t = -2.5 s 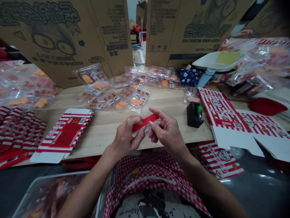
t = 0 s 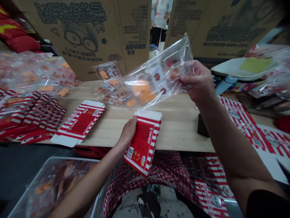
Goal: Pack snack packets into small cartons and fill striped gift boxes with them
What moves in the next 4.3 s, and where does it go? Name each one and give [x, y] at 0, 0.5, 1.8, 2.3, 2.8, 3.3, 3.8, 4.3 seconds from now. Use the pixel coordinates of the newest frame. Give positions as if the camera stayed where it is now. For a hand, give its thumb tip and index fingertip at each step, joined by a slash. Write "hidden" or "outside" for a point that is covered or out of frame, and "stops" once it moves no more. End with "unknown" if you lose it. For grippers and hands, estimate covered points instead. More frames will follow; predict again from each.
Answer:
small red striped carton: [143, 142] [148, 159] [150, 165] [150, 166] [157, 165] stops
clear snack packet: [158, 78] [151, 108] [159, 110] [159, 112] [169, 117] [171, 119] [173, 118] [169, 121]
left hand: [138, 116]/[142, 122] [138, 126]/[144, 129] [139, 141]/[133, 136] [137, 144]/[136, 145] [147, 146]/[141, 139] [147, 143]/[140, 133] [149, 143]/[145, 130] [148, 144]/[144, 135]
right hand: [180, 78]/[186, 69] [167, 102]/[167, 92] [177, 100]/[175, 87] [177, 103]/[172, 88] [185, 101]/[177, 91] [186, 103]/[180, 98] [187, 102]/[177, 97] [181, 111]/[166, 104]

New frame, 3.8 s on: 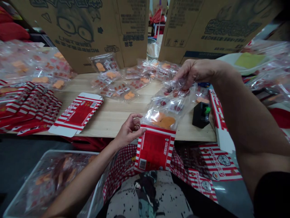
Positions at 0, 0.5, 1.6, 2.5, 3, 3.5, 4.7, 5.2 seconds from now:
small red striped carton: [155, 148] [154, 149] [158, 147] [139, 111] [140, 111] [137, 109] [148, 105] [144, 106]
clear snack packet: [169, 106] [165, 107] [161, 120] [137, 102] [134, 100] hidden hidden hidden
left hand: [146, 130]/[142, 119] [145, 131]/[141, 123] [150, 134]/[153, 125] [123, 106]/[130, 96] [134, 108]/[133, 95] [128, 96]/[132, 95] [138, 101]/[131, 98] [132, 99]/[130, 98]
right hand: [182, 92]/[173, 87] [176, 99]/[162, 94] [167, 118]/[157, 116] [151, 102]/[144, 103] [142, 94]/[135, 100] [143, 103]/[132, 102] [162, 106]/[164, 92] [158, 104]/[153, 99]

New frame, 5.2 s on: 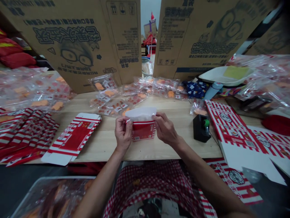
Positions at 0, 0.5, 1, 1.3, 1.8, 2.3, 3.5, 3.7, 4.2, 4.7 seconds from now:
small red striped carton: [143, 127] [142, 130] [143, 130] [142, 132] [142, 130] [141, 131] [141, 130] [141, 130] [163, 130] [165, 130]
left hand: [130, 122]/[127, 120] [130, 124]/[136, 122] [138, 129]/[136, 116] [137, 133]/[137, 119] [138, 126]/[137, 122] [139, 129]/[135, 124] [138, 127]/[136, 124] [141, 127]/[141, 124] [164, 124]/[163, 123] [164, 124]/[162, 124]
right hand: [156, 124]/[151, 120] [155, 123]/[150, 119] [156, 124]/[149, 115] [151, 134]/[144, 127] [151, 125]/[146, 122] [150, 129]/[145, 123] [158, 126]/[153, 125] [156, 125]/[152, 124] [210, 131]/[209, 128] [206, 131]/[208, 134]

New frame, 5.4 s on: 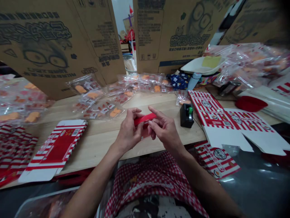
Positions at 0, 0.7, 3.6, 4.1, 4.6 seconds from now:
small red striped carton: [145, 124] [147, 124] outside hidden hidden
white plastic bin: [48, 205] [48, 205] hidden [44, 212] [44, 212]
left hand: [143, 123]/[140, 114] [147, 119]/[147, 121] unknown

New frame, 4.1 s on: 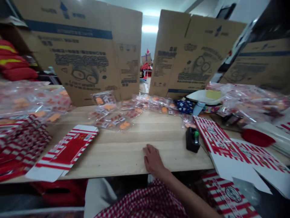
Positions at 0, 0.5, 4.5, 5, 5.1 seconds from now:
bunch of clear snack packets: hidden hidden [134, 102] [138, 110] [142, 110]
right hand: [146, 159]/[144, 150] [143, 166]/[137, 158] [130, 98]/[127, 95] [143, 106]/[142, 102] [146, 107]/[146, 102]

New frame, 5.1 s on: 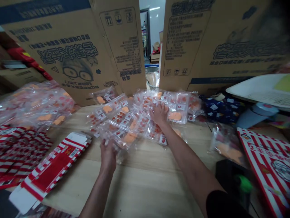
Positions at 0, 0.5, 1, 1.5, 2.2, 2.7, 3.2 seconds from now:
bunch of clear snack packets: [138, 121] [136, 130] [136, 130] [136, 130] [136, 130] [136, 130] hidden
left hand: [115, 139]/[109, 136] [121, 143]/[118, 132] [137, 164]/[138, 152] [162, 156]/[159, 139] [146, 149]/[149, 140] [140, 170]/[146, 154] unknown
right hand: [150, 110]/[151, 102] [159, 132]/[158, 133] [201, 175]/[193, 156] [265, 212]/[275, 207] outside outside unknown

